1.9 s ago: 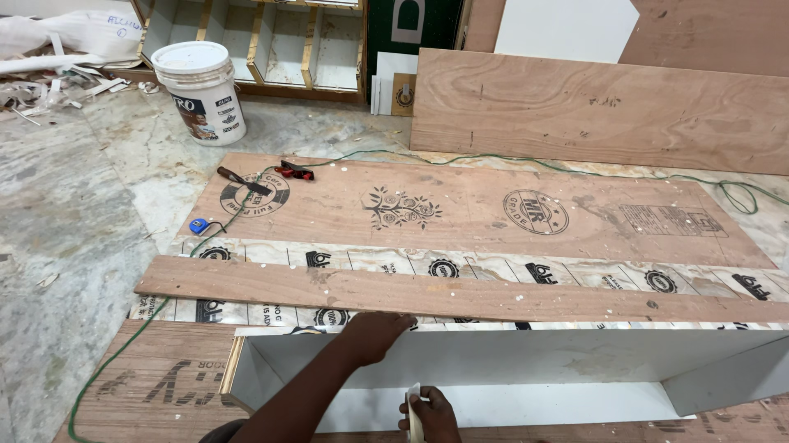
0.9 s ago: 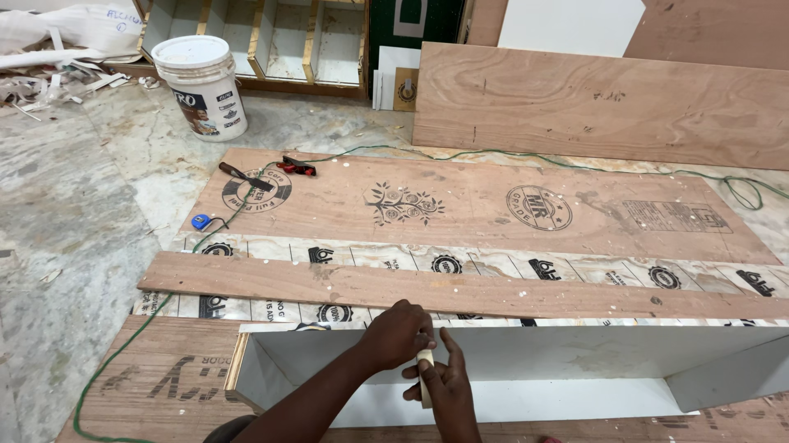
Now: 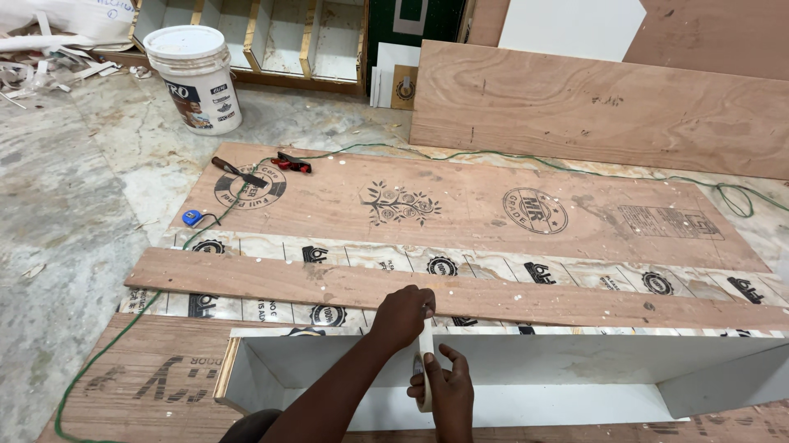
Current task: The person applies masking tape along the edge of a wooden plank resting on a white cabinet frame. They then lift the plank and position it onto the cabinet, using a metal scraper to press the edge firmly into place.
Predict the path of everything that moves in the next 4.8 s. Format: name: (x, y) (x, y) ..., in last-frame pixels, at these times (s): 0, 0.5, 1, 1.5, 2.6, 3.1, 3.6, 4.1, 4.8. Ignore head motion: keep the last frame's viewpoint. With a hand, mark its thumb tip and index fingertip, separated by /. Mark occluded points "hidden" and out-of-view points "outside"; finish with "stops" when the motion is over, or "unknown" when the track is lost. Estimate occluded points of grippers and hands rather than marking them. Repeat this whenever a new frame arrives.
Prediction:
roll of masking tape: (423, 381) (418, 380) (416, 381) (413, 381) (411, 374) (412, 370) (413, 371) (411, 373) (407, 387)
left hand: (426, 312)/(425, 313) (428, 309)/(424, 308) (426, 309)/(422, 309) (423, 310)/(420, 309) (413, 329)/(414, 329) (433, 301)/(418, 314) (430, 336)/(417, 323) (423, 340)/(414, 323) (422, 342)/(418, 327)
right hand: (428, 351)/(440, 347) (423, 352)/(423, 348) (421, 352)/(418, 352) (419, 346)/(415, 356) (417, 337)/(417, 350) (419, 332)/(417, 347) (425, 335)/(419, 346) (426, 342)/(419, 341) (430, 357)/(421, 358)

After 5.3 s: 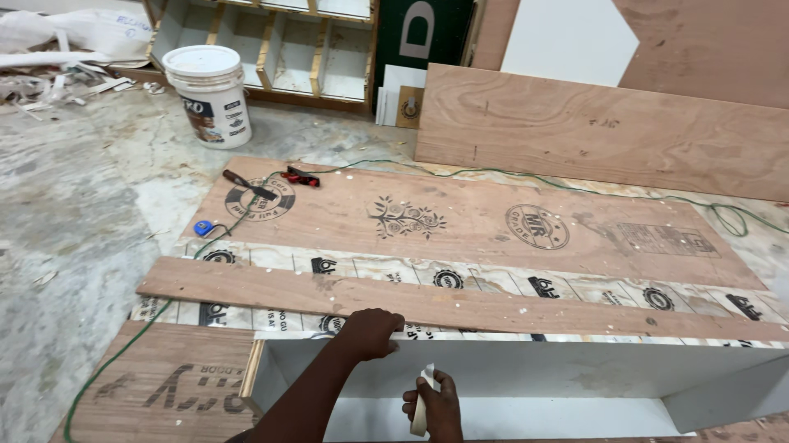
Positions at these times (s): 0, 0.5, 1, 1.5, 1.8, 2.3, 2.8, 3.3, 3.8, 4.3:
roll of masking tape: (422, 404) (412, 417) (408, 413) (403, 417) (396, 421) (412, 429) (412, 431) (382, 376) (395, 357) (461, 328)
left hand: (396, 351)/(396, 331) (422, 348)/(408, 335) (401, 343)/(404, 331) (336, 349)/(336, 329) (366, 335)/(347, 337) (341, 340)/(325, 337) (274, 340)/(267, 335) (340, 339)/(330, 338) (300, 317)/(281, 321) (291, 328)/(279, 331)
right hand: (421, 379)/(428, 374) (408, 387)/(418, 382) (405, 386)/(412, 382) (398, 387)/(402, 384) (389, 392)/(392, 388) (404, 402)/(407, 397) (402, 405)/(405, 402) (375, 371)/(378, 354) (384, 352)/(392, 336) (428, 341)/(437, 317)

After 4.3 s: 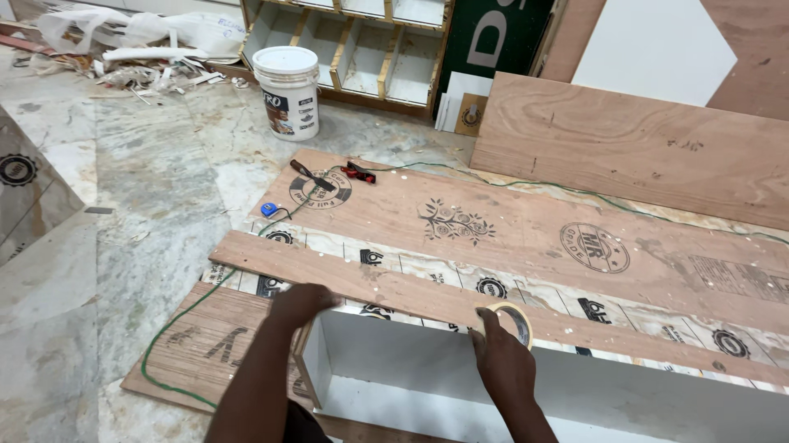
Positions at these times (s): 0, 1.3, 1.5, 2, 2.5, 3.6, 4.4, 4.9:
roll of masking tape: (507, 326) (465, 340) (460, 347) (455, 354) (441, 370) (437, 373) stops
left hand: (345, 300)/(333, 301) (426, 299)/(422, 301) (461, 318)/(451, 318) (457, 321)/(446, 318) stops
right hand: (472, 333)/(483, 312) (458, 323)/(465, 312) (455, 327)/(460, 313) (452, 328)/(482, 321) (448, 343)/(452, 350) (443, 345)/(442, 345) (450, 349)/(439, 355) (447, 346)/(437, 355)

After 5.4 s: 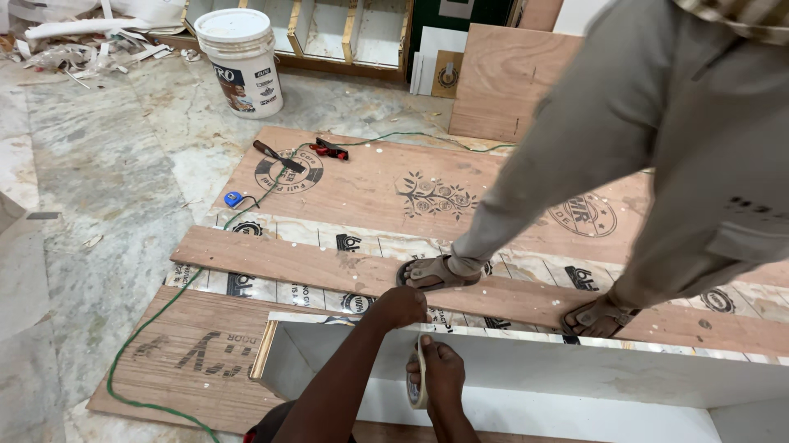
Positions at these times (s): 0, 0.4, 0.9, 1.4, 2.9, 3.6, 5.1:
roll of masking tape: (417, 377) (420, 377) (421, 377) (418, 376) (412, 370) (401, 356) (404, 371)
left hand: (430, 323)/(421, 315) (420, 326)/(410, 320) (444, 339)/(422, 328) (430, 344)/(428, 322) (424, 340)/(429, 317) (413, 331)/(402, 316) (422, 299)/(411, 300)
right hand: (425, 336)/(416, 351) (429, 337)/(418, 355) (432, 337)/(420, 351) (432, 342)/(420, 346) (437, 343)/(418, 344) (406, 336)/(421, 309) (414, 342)/(417, 347)

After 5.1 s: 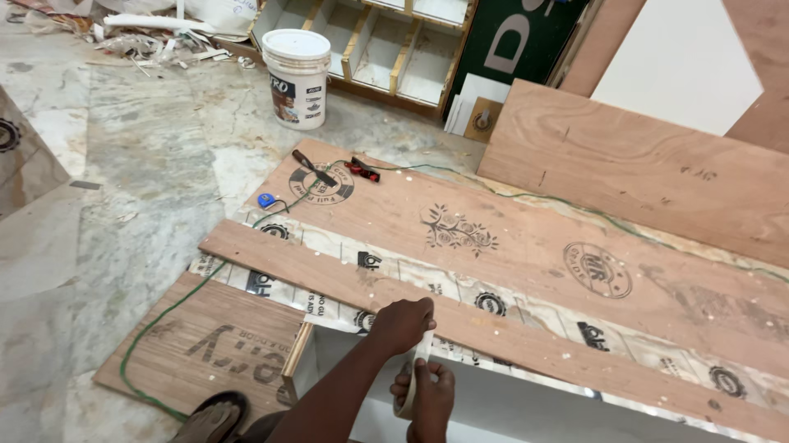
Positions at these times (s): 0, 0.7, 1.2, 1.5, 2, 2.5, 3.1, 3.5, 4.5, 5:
left hand: (433, 319)/(423, 319) (431, 317)/(420, 313) (431, 311)/(421, 307) (430, 316)/(420, 313) (424, 324)/(414, 321) (421, 329)/(414, 327) (412, 345)/(407, 342) (408, 345)/(406, 343) (420, 358)/(413, 341) (416, 362)/(415, 339)
right hand: (420, 361)/(423, 367) (420, 355)/(414, 358) (423, 350)/(415, 354) (420, 350)/(415, 360) (415, 353)/(407, 359) (413, 352)/(405, 359) (413, 356)/(414, 366) (415, 357)/(415, 368) (421, 359)/(417, 359) (422, 360)/(413, 361)

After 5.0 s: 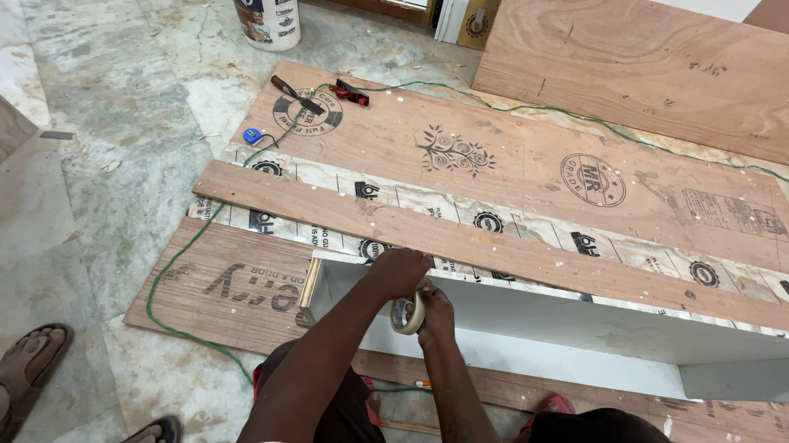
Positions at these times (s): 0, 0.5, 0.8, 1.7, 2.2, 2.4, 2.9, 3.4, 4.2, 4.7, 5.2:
roll of masking tape: (408, 313) (394, 322) (396, 328) (387, 292) (387, 297) (385, 297) (385, 298) (386, 300) stops
left hand: (422, 288)/(420, 266) (419, 282)/(421, 265) (416, 286)/(425, 256) (400, 249)/(393, 248) (402, 244)/(394, 243) (402, 242)/(393, 243) (403, 242)/(394, 242) (406, 254)/(397, 252) (395, 264)/(383, 255) (396, 277)/(394, 260) (395, 280)/(394, 263)
right hand: (428, 285)/(418, 286) (414, 298)/(406, 298) (397, 311)/(402, 299) (394, 274)/(404, 271) (395, 274)/(401, 277) (394, 274)/(400, 277) (393, 273)/(398, 276) (398, 271)/(402, 278) (394, 276)/(394, 287) (400, 271)/(397, 281) (401, 279)/(395, 280)

